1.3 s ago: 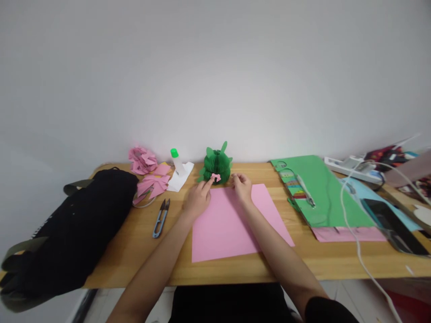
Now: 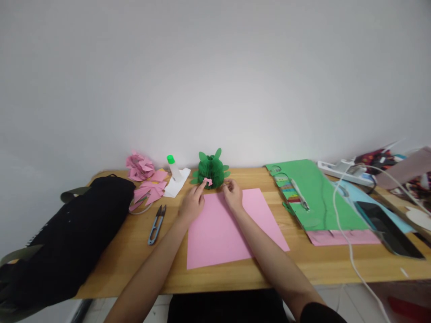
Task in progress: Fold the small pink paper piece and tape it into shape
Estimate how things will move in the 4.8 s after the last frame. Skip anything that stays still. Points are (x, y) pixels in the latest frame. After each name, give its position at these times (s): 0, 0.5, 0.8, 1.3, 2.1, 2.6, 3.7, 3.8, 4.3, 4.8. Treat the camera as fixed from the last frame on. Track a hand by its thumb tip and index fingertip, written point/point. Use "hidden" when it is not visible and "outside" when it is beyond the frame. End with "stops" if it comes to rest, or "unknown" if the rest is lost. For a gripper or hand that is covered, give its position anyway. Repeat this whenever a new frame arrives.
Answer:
small folded pink paper piece: (208, 182) (208, 182) (208, 182) (209, 181) (209, 181) (208, 181) (213, 189) (215, 193) (218, 202) (216, 207)
left hand: (208, 194)/(206, 186) (208, 194)/(206, 186) (208, 194)/(206, 186) (208, 195)/(206, 186) (208, 194)/(206, 185) (209, 195)/(207, 186) (204, 187)/(206, 186) (207, 189)/(211, 189) (209, 197)/(213, 197) (217, 206)/(217, 200)
right hand: (221, 182)/(223, 180) (221, 182)/(222, 180) (216, 184)/(217, 182) (211, 184)/(212, 182) (211, 182)/(212, 180) (211, 182)/(212, 180) (216, 190)/(212, 190) (217, 193)/(213, 194) (220, 200)/(217, 205) (218, 203)/(216, 211)

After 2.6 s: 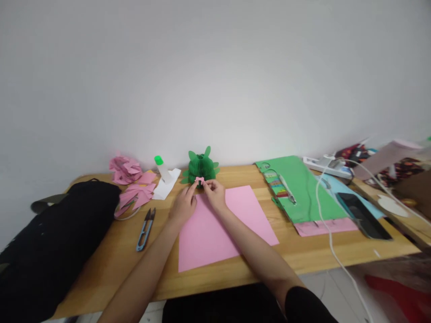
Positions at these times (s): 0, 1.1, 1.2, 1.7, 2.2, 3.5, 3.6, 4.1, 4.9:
small folded pink paper piece: (199, 180) (204, 189) (206, 193) (209, 201) (208, 207) stops
left hand: (200, 194)/(198, 186) (195, 187)/(197, 186) (198, 189)/(202, 189) (200, 197)/(205, 197) (208, 206)/(208, 199) (210, 203)/(210, 207) (211, 203)/(210, 207) (211, 204)/(211, 204) (216, 207)/(210, 209)
right hand: (202, 182)/(203, 179) (208, 189)/(204, 190) (209, 192)/(204, 193) (212, 199)/(208, 204) (209, 202)/(207, 211) (209, 201)/(209, 205) stops

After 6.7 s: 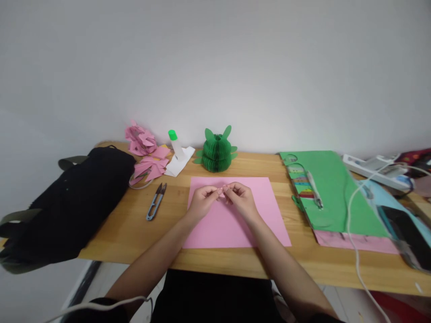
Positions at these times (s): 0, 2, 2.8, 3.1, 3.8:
small folded pink paper piece: (223, 191) (230, 202) stops
black tote bag with olive straps: (70, 205) (68, 213) (102, 216) (104, 214) (93, 208)
left hand: (223, 189)/(223, 187) (72, 192)/(64, 193) (93, 190)/(100, 191) (79, 203)/(78, 190) (43, 211)/(50, 184)
right hand: (222, 185)/(221, 190) (228, 197)/(235, 201) (227, 191)/(234, 198) (219, 184)/(224, 193) (79, 213)/(79, 203)

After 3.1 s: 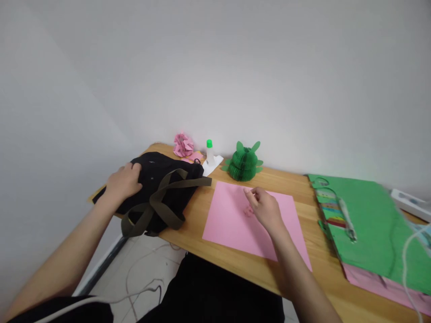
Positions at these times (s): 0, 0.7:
left hand: (140, 181)/(140, 172) (122, 180)/(127, 165)
right hand: (242, 189)/(245, 199) (138, 188)/(138, 182)

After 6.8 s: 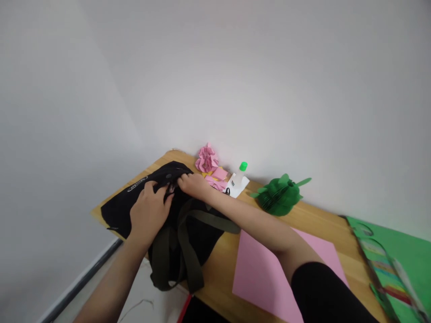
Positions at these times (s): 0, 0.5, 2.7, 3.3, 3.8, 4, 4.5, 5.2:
B-7000 glue tube: hidden (182, 183) (272, 233) stops
left hand: (170, 194)/(166, 187) (171, 185)/(166, 188) (155, 188)/(166, 178) (153, 189)/(165, 176) (156, 197)/(166, 180) (166, 206)/(175, 194) (161, 193)/(162, 188) (181, 196)/(181, 184)
right hand: (180, 192)/(179, 183) (191, 194)/(191, 186) unknown

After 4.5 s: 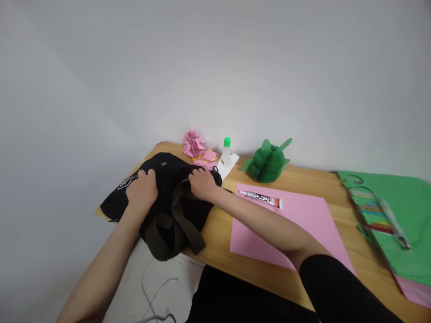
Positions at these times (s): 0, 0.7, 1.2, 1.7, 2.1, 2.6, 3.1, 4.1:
black tote bag with olive straps: (164, 197) (167, 198) (162, 197) (164, 198) (161, 198) (147, 184) (144, 190) (147, 184)
left hand: (151, 182)/(152, 178) (172, 181)/(171, 172) (175, 209)/(176, 202) (148, 174)/(145, 172) (177, 251)/(187, 230) (113, 197)/(127, 191) (135, 196)/(131, 187) (136, 177)/(140, 175)
right hand: (187, 188)/(188, 180) (213, 175)/(217, 170) (203, 196)/(199, 185) (211, 180)/(211, 169) (214, 190)/(200, 187) (168, 144)/(166, 135) (149, 164)/(153, 156) (179, 169)/(181, 162)

